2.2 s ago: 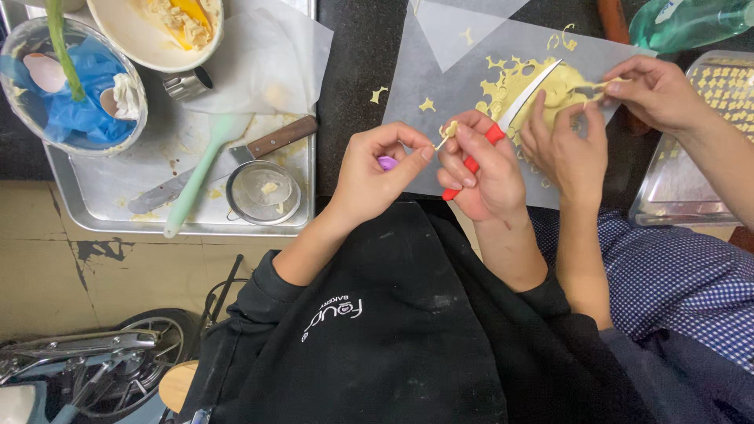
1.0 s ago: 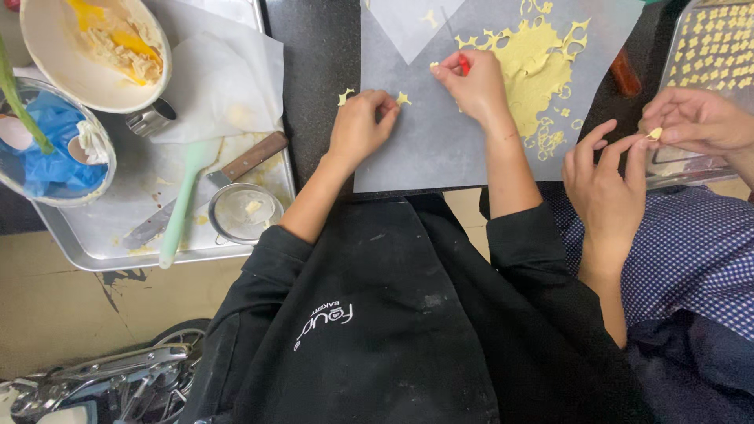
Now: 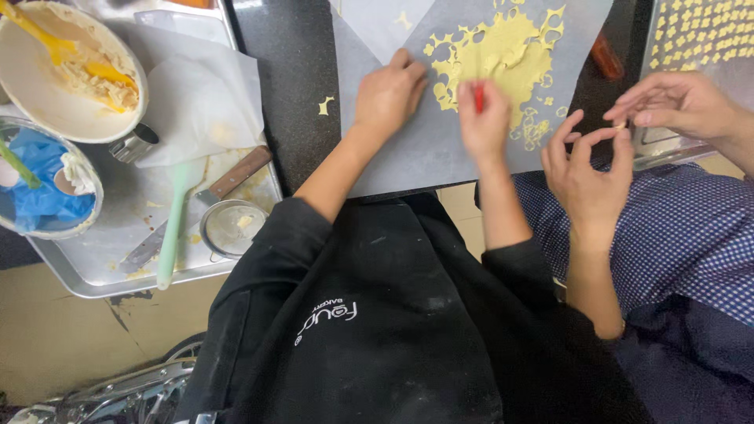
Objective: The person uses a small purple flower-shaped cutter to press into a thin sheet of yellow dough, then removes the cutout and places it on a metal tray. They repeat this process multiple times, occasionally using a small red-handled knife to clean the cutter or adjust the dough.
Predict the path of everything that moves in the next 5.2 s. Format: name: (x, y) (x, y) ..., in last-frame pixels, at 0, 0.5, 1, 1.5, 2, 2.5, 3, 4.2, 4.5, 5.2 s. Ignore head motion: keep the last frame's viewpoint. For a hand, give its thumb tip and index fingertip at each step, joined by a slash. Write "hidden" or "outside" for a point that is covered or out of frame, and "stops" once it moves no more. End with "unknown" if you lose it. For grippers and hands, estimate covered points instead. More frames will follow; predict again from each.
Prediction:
purple flower-shaped cutter: hidden hidden hidden hidden hidden (368, 110) (359, 122) (363, 143) (367, 124) (367, 89)
small red-handled knife: (478, 90) (457, 151) (443, 136) (442, 142) (442, 142) (442, 142) (442, 142) (442, 142) (442, 142) hidden
star-shaped piece of yellow dough: hidden hidden (435, 66) (419, 75) (409, 90) (407, 97) (390, 111) (376, 103) (372, 88) (353, 100)
left hand: (426, 79)/(421, 72) (444, 69)/(449, 57) (445, 64)/(439, 50) (422, 73)/(421, 58) (407, 88)/(403, 74) (395, 103)/(393, 80) (387, 117)/(385, 89) (368, 108)/(371, 108) (363, 95)/(367, 94) (345, 106)/(347, 92)
right hand: (461, 85)/(463, 92) (433, 153)/(444, 151) (418, 146)/(426, 132) (428, 106)/(446, 63) (427, 108)/(443, 67) (418, 113)/(412, 82) (405, 105)/(403, 75) (560, 57)/(568, 44) (558, 134)/(568, 131) (382, 96)/(377, 95)

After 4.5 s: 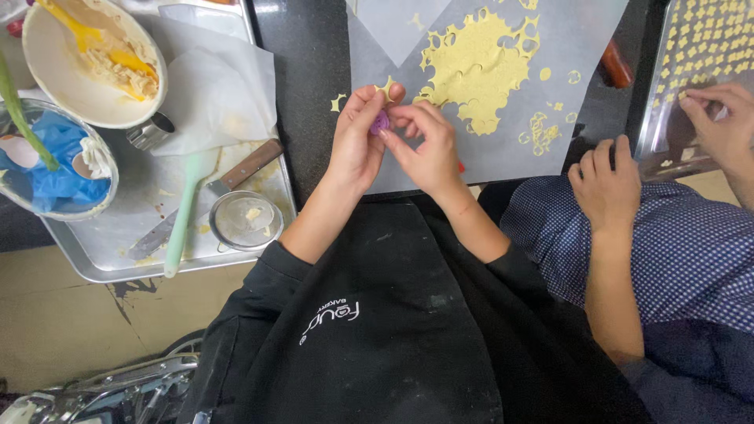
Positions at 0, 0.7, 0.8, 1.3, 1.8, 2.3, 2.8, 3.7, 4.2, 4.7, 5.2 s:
purple flower-shaped cutter: (379, 122) (380, 88) (377, 89) (370, 94) (366, 99) (365, 122) (372, 128) (367, 121) (371, 126) (368, 131) (367, 135)
star-shaped piece of yellow dough: (385, 88) (367, 98) (386, 102) (374, 100) (370, 101) (372, 122) (374, 130) (368, 130) (369, 132) (371, 135) (371, 138)
left hand: (376, 94)/(380, 94) (359, 104)/(361, 90) (372, 116)/(373, 102) (364, 110)/(354, 94) (362, 109)/(350, 93) (362, 133)/(362, 111) (364, 148)/(364, 118) (360, 145)/(354, 105) (358, 142)/(359, 124) (359, 144)/(354, 119) (362, 146)/(361, 126)
right hand: (568, 137)/(579, 134) (395, 96)/(390, 95) (396, 95)/(390, 96) (387, 102)/(384, 107) (381, 107)/(380, 111) (381, 126)/(377, 112) (383, 127)/(381, 117) (382, 124)/(391, 116) (380, 133)/(388, 124) (378, 136)/(378, 124) (375, 142)/(376, 130)

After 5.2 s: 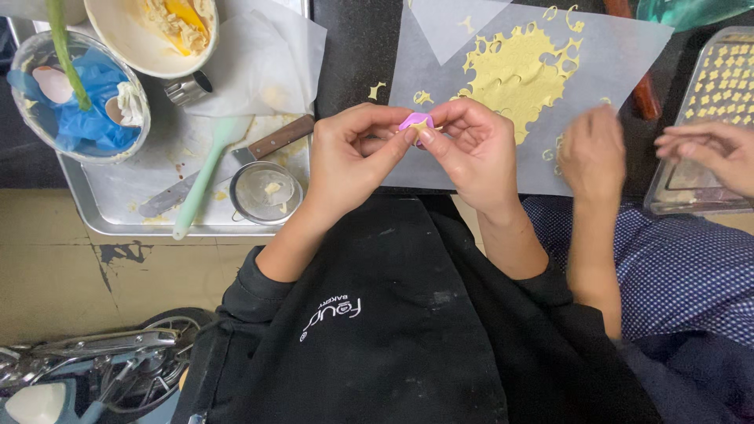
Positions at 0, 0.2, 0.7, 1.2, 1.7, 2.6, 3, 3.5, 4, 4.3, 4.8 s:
purple flower-shaped cutter: (417, 124) (420, 125) (420, 128) (425, 127) (423, 130) (427, 133) (430, 132) (431, 133) (429, 145) stops
star-shaped piece of yellow dough: (419, 127) (425, 130) (425, 135) (427, 131) (429, 131) (427, 138) (432, 135) (432, 138) (431, 147) (430, 146) (439, 144)
left hand: (411, 133)/(413, 114) (413, 134)/(417, 116) (414, 137)/(415, 124) (417, 143)/(418, 128) (418, 133)/(416, 125) (413, 138)/(415, 127) (420, 147)/(423, 119) (425, 149)/(426, 122) (420, 157)/(424, 128) (417, 153)/(424, 131) (419, 150)/(423, 138)
right hand: (423, 132)/(425, 120) (424, 136)/(425, 125) (425, 140)/(426, 131) (429, 138)/(432, 123) (429, 149)/(431, 130) (428, 150)/(430, 130) (432, 145)/(434, 122) (439, 137)/(441, 128) (443, 142)/(438, 136) (446, 138)/(441, 131) (433, 154)/(438, 136)

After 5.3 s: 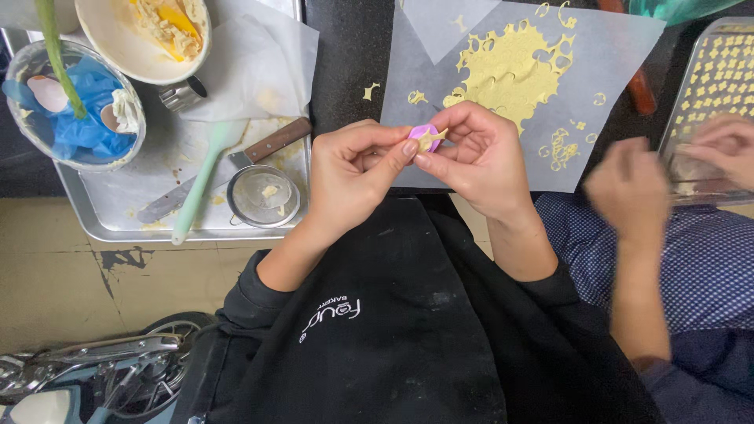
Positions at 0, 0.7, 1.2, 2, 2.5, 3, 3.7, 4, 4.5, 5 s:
purple flower-shaped cutter: (424, 138) (422, 129) (442, 109) (420, 129) (405, 125) (410, 131) (412, 133) (411, 134) (412, 140) (389, 116)
star-shaped piece of yellow dough: (428, 140) (424, 132) (445, 108) (428, 128) (407, 126) (416, 131) (418, 133) (415, 134) (419, 139) (395, 117)
left hand: (410, 147)/(413, 133) (401, 135)/(407, 120) (420, 122)/(418, 117) (423, 153)/(428, 113) (404, 148)/(415, 108) (413, 155)/(418, 110) (415, 158)/(420, 113) (408, 156)/(420, 118) (410, 161)/(419, 134) (394, 139)/(397, 100)
right hand: (421, 156)/(428, 129) (439, 134)/(443, 117) (459, 106)/(464, 102) (453, 116)/(455, 109) (434, 115)/(437, 109) (424, 128)/(427, 121) (425, 127)/(431, 124) (426, 127)/(430, 126) (431, 128)/(435, 126) (436, 101)/(435, 94)

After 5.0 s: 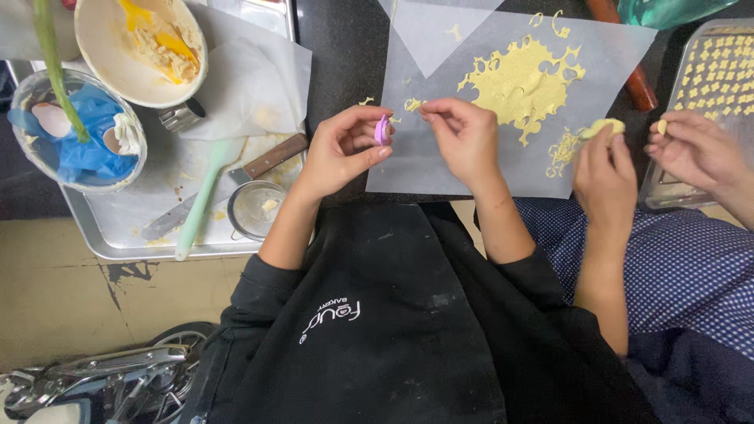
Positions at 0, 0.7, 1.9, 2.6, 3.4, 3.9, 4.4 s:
purple flower-shaped cutter: (383, 131) (383, 126) (386, 119) (402, 129) (384, 126) (406, 144) (407, 148)
small red-handled knife: hidden (443, 126) (446, 151) (446, 157) (456, 139) (444, 161) (446, 167)
star-shaped piece of yellow dough: (389, 131) (383, 127) (388, 122) (407, 133) (384, 127) hidden hidden
left hand: (388, 152)/(390, 115) (397, 146)/(387, 106) (399, 132)/(386, 99) (405, 140)/(401, 111) (396, 145)/(390, 107) (410, 161)/(413, 120) (408, 165)/(410, 127)
right hand: (429, 113)/(428, 106) (444, 130)/(444, 122) (437, 145)/(441, 143) (418, 146)/(424, 141) (427, 136)/(432, 136) (417, 153)/(416, 129) (416, 159)/(419, 141)

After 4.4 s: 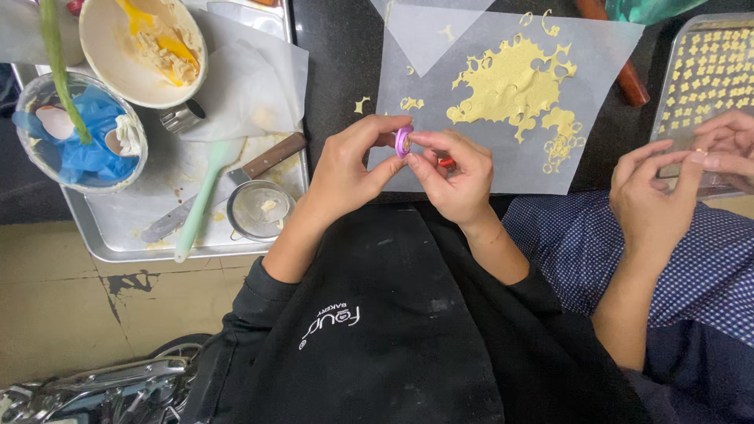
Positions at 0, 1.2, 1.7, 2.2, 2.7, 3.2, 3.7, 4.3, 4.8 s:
purple flower-shaped cutter: (403, 141) (405, 159) (387, 164) (383, 161) (381, 158) (389, 137) (346, 113) (387, 129) (387, 130)
small red-handled knife: (442, 160) (451, 157) (443, 166) (435, 161) (432, 160) (459, 154) (446, 122) hidden hidden
star-shaped piece of yellow dough: hidden (406, 161) (392, 165) (388, 162) (386, 159) hidden hidden hidden hidden
small yellow dough scrap: (410, 69) (410, 69) (410, 69) (410, 69) (410, 69) (410, 69) (410, 69) (400, 66) (424, 82)
left hand: (405, 158)/(406, 120) (407, 183)/(412, 132) (391, 191)/(392, 138) (381, 189)/(392, 136) (380, 184)/(392, 135) (389, 160)/(395, 120) (358, 111)/(359, 94) (389, 138)/(387, 119) (361, 112)/(360, 101)
right hand: (412, 153)/(415, 135) (415, 155)/(424, 130) (429, 160)/(440, 159) (429, 156)/(436, 156) (428, 156)/(437, 156) (438, 141)/(441, 141) (445, 128)/(446, 116) (393, 93)/(395, 80) (404, 107)/(410, 103)

